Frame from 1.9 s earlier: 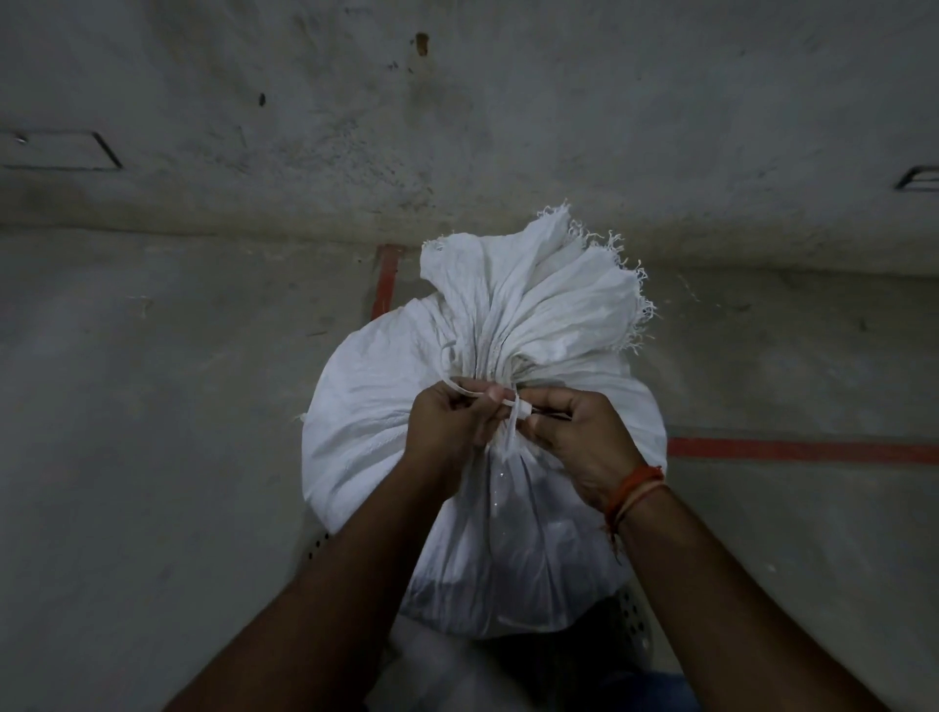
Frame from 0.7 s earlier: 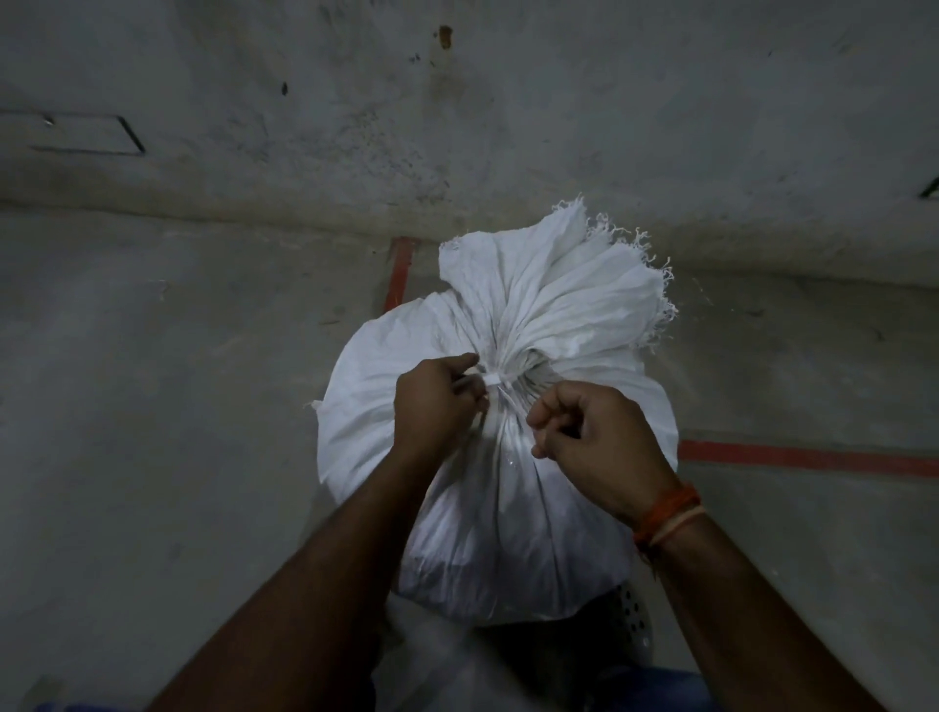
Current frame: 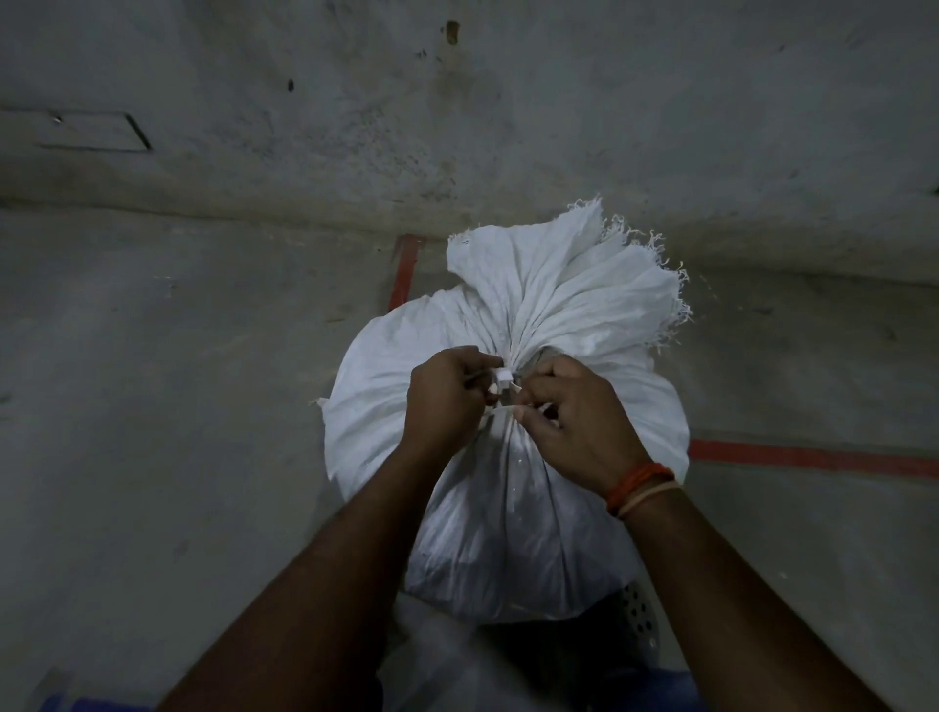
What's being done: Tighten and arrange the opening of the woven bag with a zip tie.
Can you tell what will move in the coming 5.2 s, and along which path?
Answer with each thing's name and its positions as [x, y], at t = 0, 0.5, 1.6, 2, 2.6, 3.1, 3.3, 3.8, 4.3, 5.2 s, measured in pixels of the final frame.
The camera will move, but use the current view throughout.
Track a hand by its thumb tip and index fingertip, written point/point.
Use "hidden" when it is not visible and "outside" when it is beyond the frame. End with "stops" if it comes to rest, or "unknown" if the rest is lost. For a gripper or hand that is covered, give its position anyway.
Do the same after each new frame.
white woven bag: [506, 433] [506, 433] [506, 433] [506, 433] [506, 433] [506, 433] [506, 433] [515, 429] [556, 374] [590, 631]
white zip tie: [503, 377] [507, 375] [515, 374] [517, 375] [510, 376] [516, 375] [517, 378] [523, 380] [529, 357] [547, 472]
left hand: [475, 380]/[496, 364] [482, 393]/[500, 365] [496, 378]/[502, 370] [501, 377]/[507, 372] [496, 375]/[504, 369] [495, 379]/[509, 369] [500, 380]/[512, 372] [516, 300]/[482, 302] [597, 105]/[578, 83] [573, 198]/[593, 231]
right hand: [517, 409]/[521, 414] [521, 389]/[529, 398] [510, 395]/[523, 395] [516, 389]/[524, 396] [503, 398]/[511, 395] [522, 390]/[522, 395] [517, 387]/[543, 382] [583, 308]/[609, 326] [595, 133]/[594, 97] [573, 312]/[662, 108]

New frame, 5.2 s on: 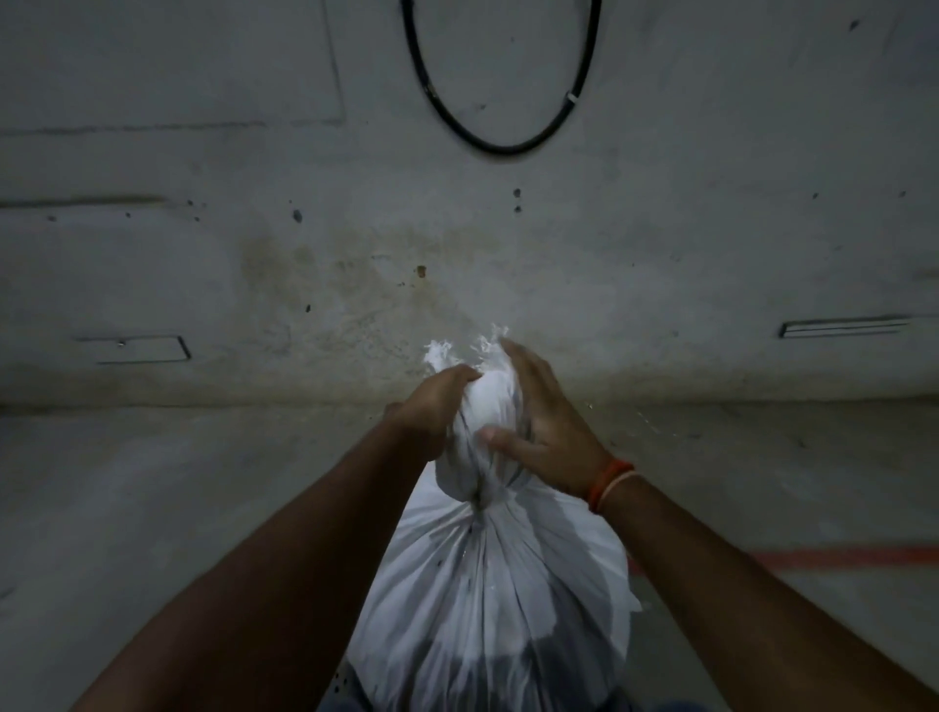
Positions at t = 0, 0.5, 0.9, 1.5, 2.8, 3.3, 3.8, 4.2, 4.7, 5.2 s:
white woven bag: [491, 558] [483, 565] [482, 563] [480, 579] [484, 578] [481, 562] [479, 410] outside outside outside
white zip tie: [481, 514] [483, 521] [476, 510] [482, 527] [478, 534] [470, 501] [479, 325] outside outside outside
left hand: [480, 376]/[494, 390] [508, 431]/[477, 364] [461, 391]/[454, 421] [492, 479]/[456, 428] [459, 589]/[436, 487] [431, 515]/[432, 498] [434, 336]/[438, 326] outside outside outside
right hand: [480, 426]/[501, 343] [487, 386]/[494, 397] [486, 406]/[500, 395] [493, 434]/[490, 442] [501, 539]/[514, 520] [492, 499]/[497, 486] [514, 336]/[517, 339] outside outside outside

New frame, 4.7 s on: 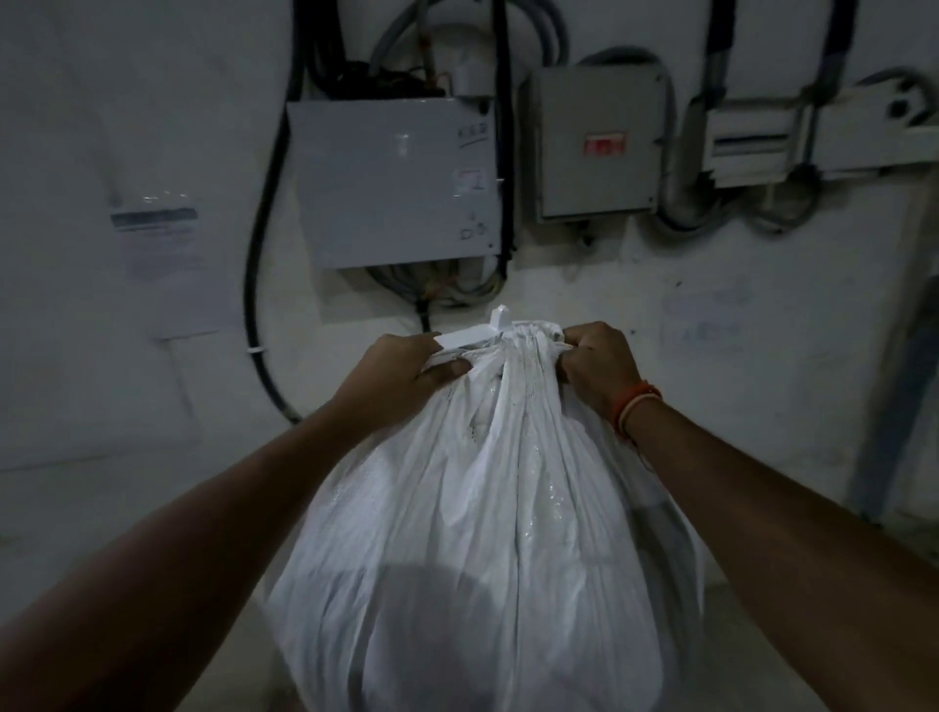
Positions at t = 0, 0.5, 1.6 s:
white woven bag: [494, 536] [806, 447] [865, 518]
white zip tie: [502, 329] [769, 299] [813, 469]
left hand: [463, 359]/[429, 379] [771, 322]/[718, 330] [800, 478]/[795, 481]
right hand: [568, 368]/[574, 368] [829, 332]/[844, 332] [851, 471]/[850, 473]

